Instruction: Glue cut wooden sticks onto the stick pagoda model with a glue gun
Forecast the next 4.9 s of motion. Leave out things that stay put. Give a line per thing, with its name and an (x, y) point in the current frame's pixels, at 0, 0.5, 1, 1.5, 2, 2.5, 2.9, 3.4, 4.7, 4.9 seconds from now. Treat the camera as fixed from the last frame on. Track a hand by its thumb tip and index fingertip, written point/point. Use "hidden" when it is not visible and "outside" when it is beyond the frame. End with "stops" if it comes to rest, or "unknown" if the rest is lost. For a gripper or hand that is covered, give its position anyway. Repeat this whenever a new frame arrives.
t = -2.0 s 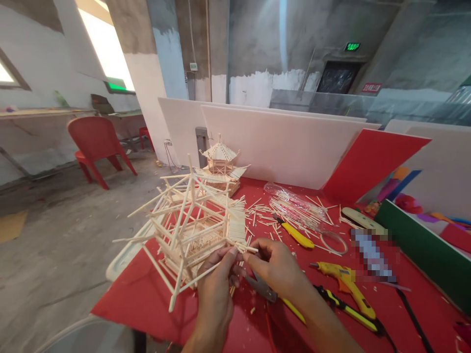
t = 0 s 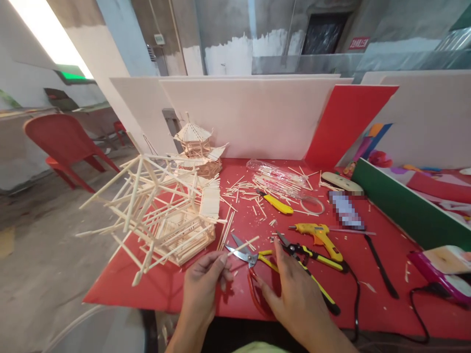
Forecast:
thin wooden stick: (242, 246) (242, 239) (250, 231) (257, 222) (253, 215) (265, 223) (271, 223) (270, 226) (257, 223) (255, 224)
black and yellow cutting pliers: (302, 254) (302, 254) (298, 257) (306, 257) (273, 264) (268, 258) (273, 258) (274, 261) stops
left hand: (229, 255)/(228, 256) (229, 251)/(227, 251) (239, 242)/(237, 244) (250, 234)/(244, 237) (244, 229)/(240, 231) (254, 234)/(251, 239) (262, 238)/(258, 235) (258, 238)/(259, 257) (248, 236)/(249, 247) (244, 236)/(248, 244)
right hand: (264, 280)/(272, 245) (265, 278)/(260, 252) (314, 283)/(306, 246) (325, 280)/(281, 267) (286, 310)/(269, 249) (277, 295)/(267, 244) (280, 294)/(272, 242) (288, 298)/(272, 244) (296, 308)/(265, 262) (291, 309)/(264, 273)

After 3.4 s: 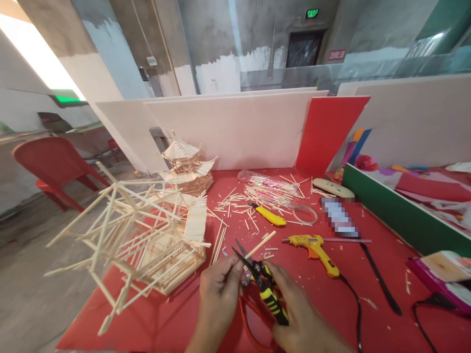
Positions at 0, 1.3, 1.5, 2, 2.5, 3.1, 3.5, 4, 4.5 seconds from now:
thin wooden stick: (257, 247) (245, 244) (242, 246) (223, 261) (224, 267) (207, 269) (195, 260) (195, 255) (197, 251)
black and yellow cutting pliers: (266, 284) (265, 287) (263, 288) (253, 261) (232, 245) (218, 239) stops
left hand: (245, 262)/(247, 284) (235, 260)/(237, 272) (231, 261)/(236, 268) (225, 263)/(225, 264) (221, 268)/(226, 272) (198, 273)/(203, 277) (189, 264)/(190, 268) (183, 253)/(189, 253) (190, 249)/(190, 254)
right hand: (284, 327)/(264, 264) (291, 341)/(257, 286) (285, 343)/(257, 299) (259, 275)/(254, 277) (230, 244)/(236, 223) (210, 273)/(209, 276) (200, 263)/(195, 263) (200, 258)/(195, 257) (202, 257)/(196, 255)

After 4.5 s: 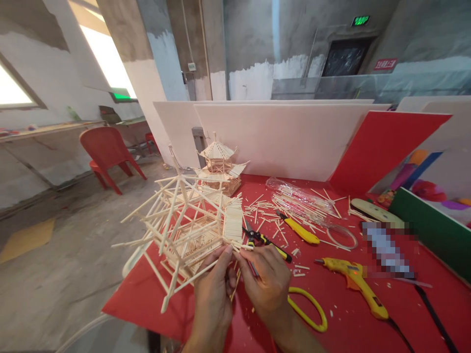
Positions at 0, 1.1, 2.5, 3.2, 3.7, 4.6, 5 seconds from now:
right hand: (243, 256)/(239, 254) (243, 255)/(240, 253) (256, 255)/(244, 240) (250, 265)/(237, 250) (241, 257)/(237, 249) (241, 257)/(237, 247) (291, 259)/(284, 244)

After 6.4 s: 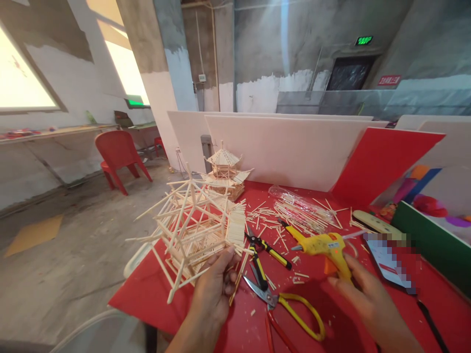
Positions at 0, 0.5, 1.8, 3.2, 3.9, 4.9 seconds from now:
thin wooden stick: (239, 252) (241, 251) (237, 252) (234, 268) (236, 264) (236, 253)
yellow hot glue gun: (330, 247) (276, 235) (260, 235) (268, 249) (270, 245) (256, 236)
left hand: (234, 247)/(230, 252) (235, 254)/(232, 252) (234, 256)/(230, 253) (233, 274)/(229, 268) (236, 270)/(231, 266) (238, 256)/(228, 259)
right hand: (330, 271)/(328, 259) (276, 248)/(288, 233) (277, 247)/(274, 230) (279, 263)/(284, 248) (282, 259)/(286, 247) (274, 246)/(271, 237)

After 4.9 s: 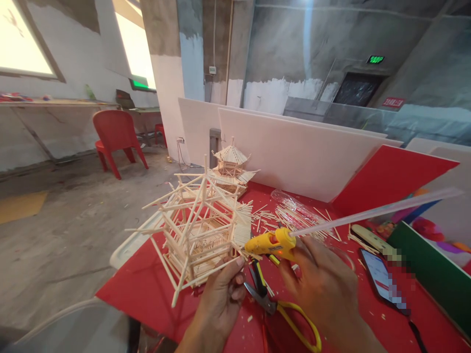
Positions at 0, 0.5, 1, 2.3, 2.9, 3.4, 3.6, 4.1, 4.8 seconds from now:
yellow hot glue gun: (278, 243) (349, 261) hidden (379, 319) stops
left hand: (245, 260)/(233, 261) (245, 259)/(233, 260) (245, 259)/(233, 258) (244, 253)/(239, 254) (244, 249)/(237, 256) stops
right hand: (288, 254)/(285, 244) (330, 276)/(341, 281) unknown

